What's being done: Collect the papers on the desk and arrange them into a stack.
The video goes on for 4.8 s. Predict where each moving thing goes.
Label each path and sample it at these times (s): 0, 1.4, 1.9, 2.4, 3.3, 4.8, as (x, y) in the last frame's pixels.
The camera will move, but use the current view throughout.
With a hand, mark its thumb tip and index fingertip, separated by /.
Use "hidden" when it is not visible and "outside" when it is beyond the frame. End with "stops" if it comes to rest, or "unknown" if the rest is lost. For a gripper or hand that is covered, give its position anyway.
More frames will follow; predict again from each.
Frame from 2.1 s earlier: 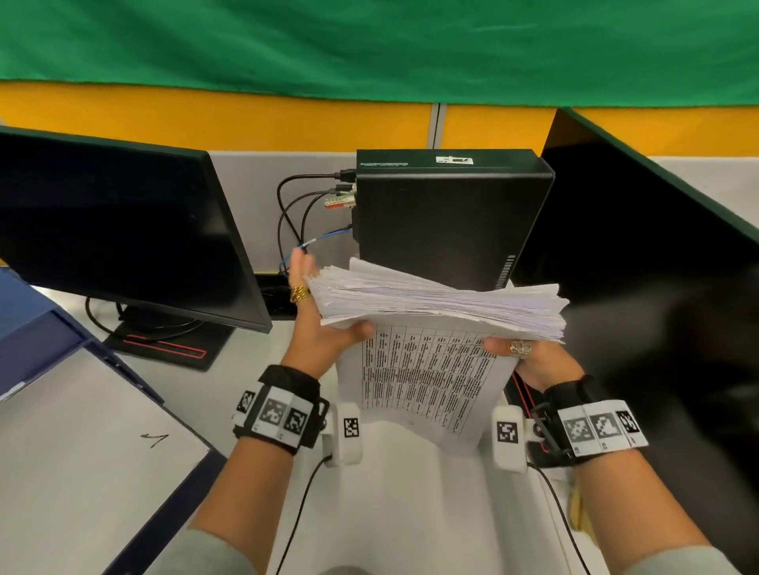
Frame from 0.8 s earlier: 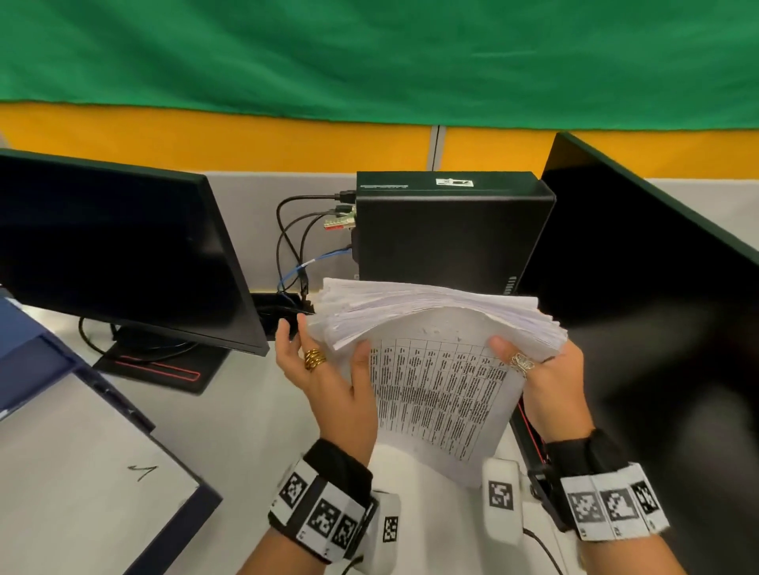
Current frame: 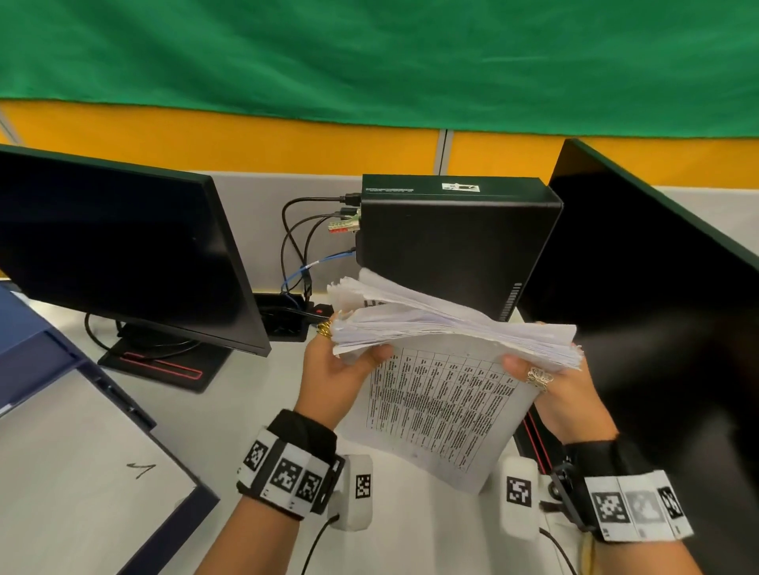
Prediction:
thick stack of printed papers: (448, 373) (420, 381) (423, 410) (426, 437) (435, 402) (421, 415)
left hand: (395, 344)/(372, 304) (326, 374)/(314, 347) unknown
right hand: (503, 372)/(499, 336) (511, 371)/(519, 340) unknown

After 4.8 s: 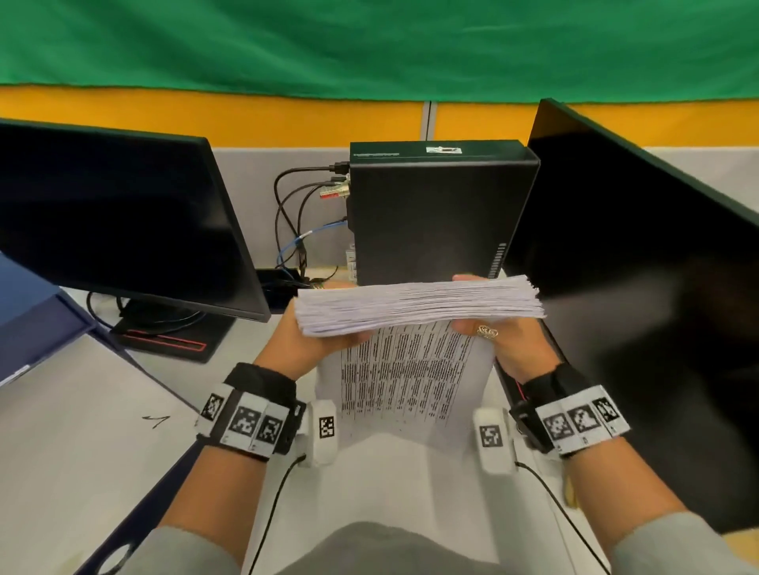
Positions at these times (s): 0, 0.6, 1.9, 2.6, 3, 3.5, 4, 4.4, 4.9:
thick stack of printed papers: (413, 350) (417, 342) (409, 350) (403, 342) (416, 318) (411, 320) (410, 340) stops
left hand: (371, 329)/(364, 284) (375, 319)/(365, 310) (314, 272)/(315, 271) (364, 340)/(342, 301) (368, 313)/(360, 278) (381, 334)/(364, 302) (374, 349)/(359, 312) (350, 311)/(283, 252) (378, 321)/(337, 271)
right hand: (454, 319)/(452, 284) (458, 322)/(458, 296) (457, 332)/(452, 297) (440, 313)/(444, 280) (463, 281)/(466, 249) (438, 310)/(447, 281) (446, 332)/(445, 299) (447, 334)/(442, 309) (453, 335)/(445, 306)

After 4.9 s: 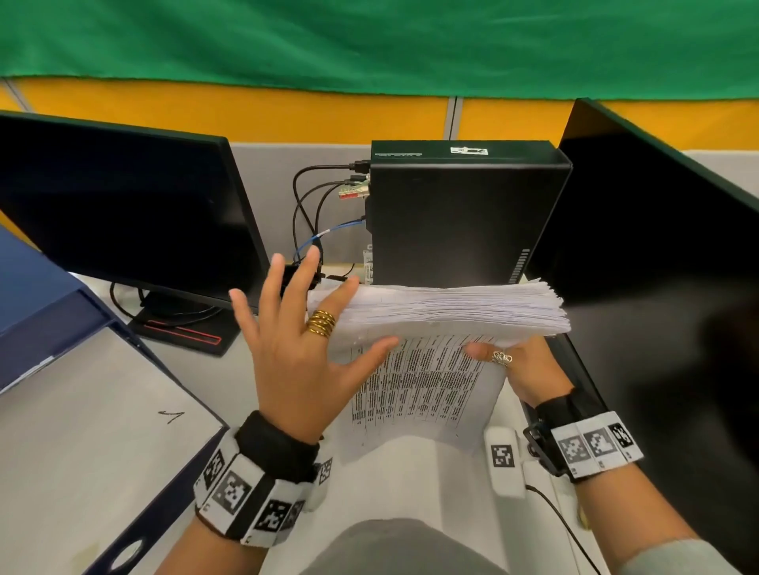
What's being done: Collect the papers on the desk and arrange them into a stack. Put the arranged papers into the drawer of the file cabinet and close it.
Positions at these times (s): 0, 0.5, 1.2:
left hand: (394, 335)/(354, 281) (396, 344)/(320, 270) (353, 343)/(355, 335)

